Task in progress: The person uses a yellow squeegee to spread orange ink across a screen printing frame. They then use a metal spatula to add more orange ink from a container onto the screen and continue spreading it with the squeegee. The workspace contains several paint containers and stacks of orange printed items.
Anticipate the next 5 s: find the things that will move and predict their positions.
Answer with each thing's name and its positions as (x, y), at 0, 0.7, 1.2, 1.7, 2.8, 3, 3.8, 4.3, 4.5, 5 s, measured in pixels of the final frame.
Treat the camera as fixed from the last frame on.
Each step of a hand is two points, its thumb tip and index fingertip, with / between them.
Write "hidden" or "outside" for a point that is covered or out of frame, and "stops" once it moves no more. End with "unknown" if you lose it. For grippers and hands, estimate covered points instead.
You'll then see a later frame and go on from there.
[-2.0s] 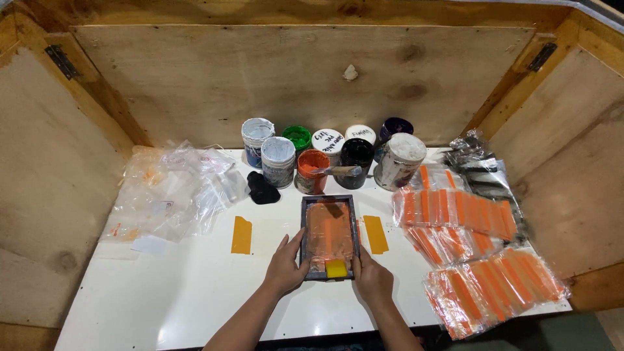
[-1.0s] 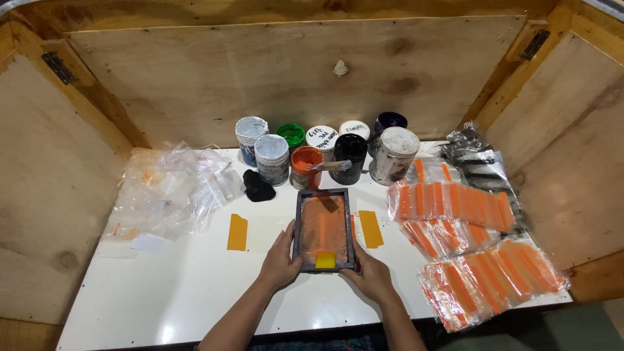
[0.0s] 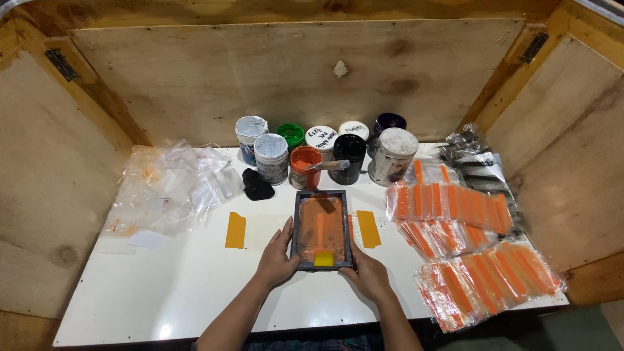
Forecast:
metal spatula with wooden handle: (327, 165) (327, 165) (327, 165) (327, 165) (320, 181) (317, 185) (324, 185) (337, 188) stops
left hand: (301, 255)/(292, 217) (306, 254)/(291, 216) (292, 243)/(291, 222) (312, 214)/(301, 195) (320, 186)/(295, 159) (317, 186)/(294, 160) (314, 182)/(292, 160) (285, 214)/(287, 211) (275, 222)/(280, 215) (294, 229)/(294, 217)
right hand: (339, 270)/(349, 236) (339, 271)/(349, 236) (349, 270)/(359, 243) (342, 198)/(361, 178) (319, 189)/(327, 182) (318, 197)/(325, 190) (332, 209)/(335, 198) (350, 214)/(353, 199) (355, 209)/(360, 200) (357, 210)/(365, 206)

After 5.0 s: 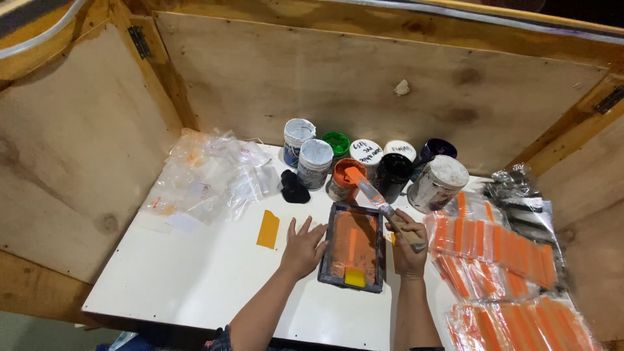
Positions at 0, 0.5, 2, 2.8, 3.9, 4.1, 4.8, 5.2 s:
metal spatula with wooden handle: (384, 208) (387, 207) (390, 205) (392, 209) (395, 208) (397, 208) (411, 251) (402, 254)
left hand: (327, 239)/(328, 227) (316, 239)/(324, 229) (330, 223)/(328, 211) (335, 224)/(335, 212) (333, 228)/(333, 214) (332, 229)/(333, 214) (339, 224)/(334, 213) (336, 225)/(333, 212)
right hand: (396, 232)/(405, 229) (408, 231)/(411, 220) (411, 228)/(416, 220) (411, 230)/(418, 228) (428, 221)/(415, 223) (413, 222)/(412, 224) (432, 263)/(439, 257) (419, 265)/(426, 259)

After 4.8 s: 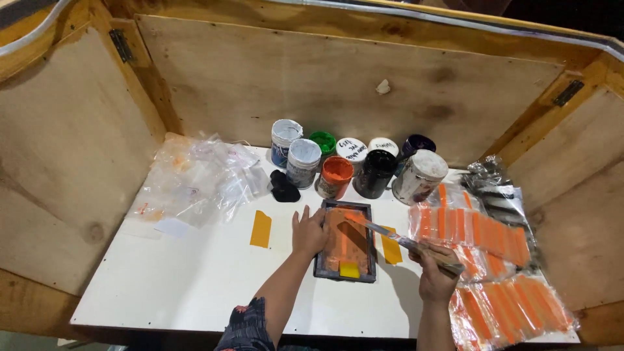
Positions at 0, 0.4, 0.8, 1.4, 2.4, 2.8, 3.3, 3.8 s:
metal spatula with wooden handle: (402, 241) (394, 244) (390, 245) (392, 247) (391, 250) (393, 250) (387, 251) (402, 250)
right hand: (422, 250)/(427, 244) (410, 253)/(416, 247) (403, 257)/(410, 249) (406, 263)/(414, 253) (401, 264)/(408, 256) (402, 267)/(409, 257) (396, 268)/(403, 259) (416, 266)/(424, 262)

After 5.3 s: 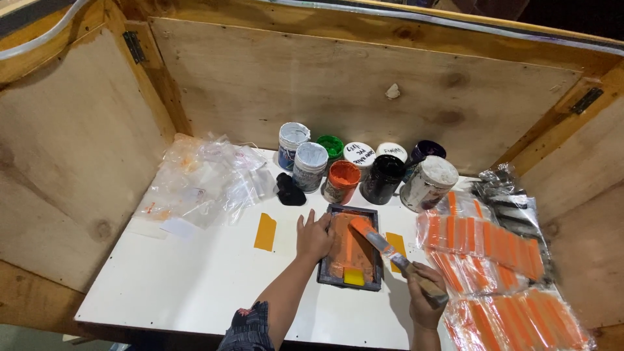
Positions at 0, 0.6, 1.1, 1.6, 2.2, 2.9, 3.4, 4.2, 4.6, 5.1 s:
metal spatula with wooden handle: (398, 259) (398, 260) (392, 262) (405, 258) (406, 250) (375, 180) (371, 184) (369, 180) (380, 156) (361, 144)
right hand: (411, 276)/(419, 270) (406, 280)/(415, 272) (397, 278)/(405, 270) (425, 275)/(432, 271) (435, 266)/(429, 267) (376, 174)/(385, 174) (388, 195)/(411, 185) (379, 185)/(388, 177) (398, 148)/(404, 150) (374, 129)/(378, 116)

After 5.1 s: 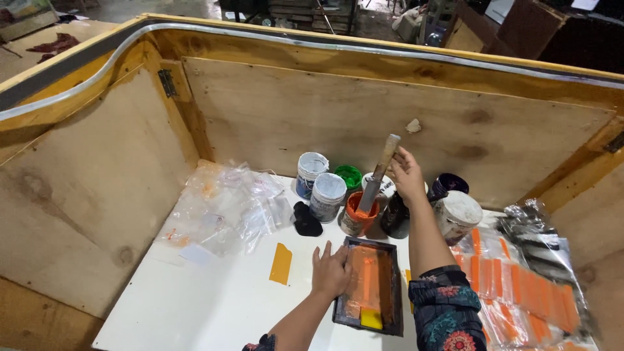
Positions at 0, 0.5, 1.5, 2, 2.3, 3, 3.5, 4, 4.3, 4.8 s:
yellow squeegee: (371, 319) (371, 319) (370, 298) (369, 250) (365, 252) (363, 283) (371, 289) (363, 310) (366, 309) (373, 308)
right hand: (392, 160)/(396, 147) (397, 209)/(392, 211) (370, 297)/(371, 307) (371, 254)/(367, 252) (371, 254)/(371, 258) (371, 287)/(364, 286) (378, 291)/(372, 278) (374, 317)/(364, 306) (374, 316)/(370, 304) (377, 314)/(375, 302)

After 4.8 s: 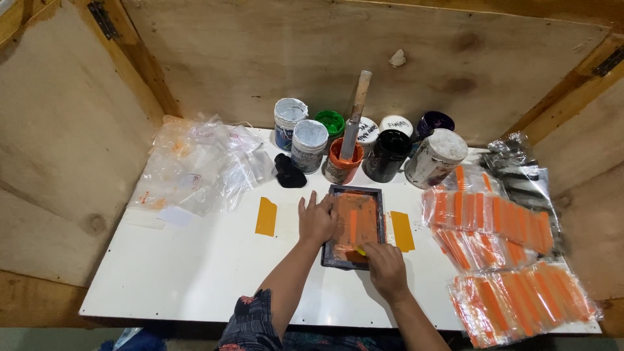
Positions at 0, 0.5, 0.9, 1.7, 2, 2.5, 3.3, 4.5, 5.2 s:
yellow squeegee: (360, 251) (358, 252) (355, 253) (356, 252) (367, 244) (354, 202) (356, 197) (352, 234) (360, 229)
right hand: (364, 256)/(362, 245) (363, 257)/(361, 248) (357, 260)/(360, 248) (362, 256)/(358, 247) (376, 245)/(374, 234) (357, 208)/(353, 200) (359, 201)/(358, 199) (359, 239)/(353, 233) (367, 232)/(362, 230)

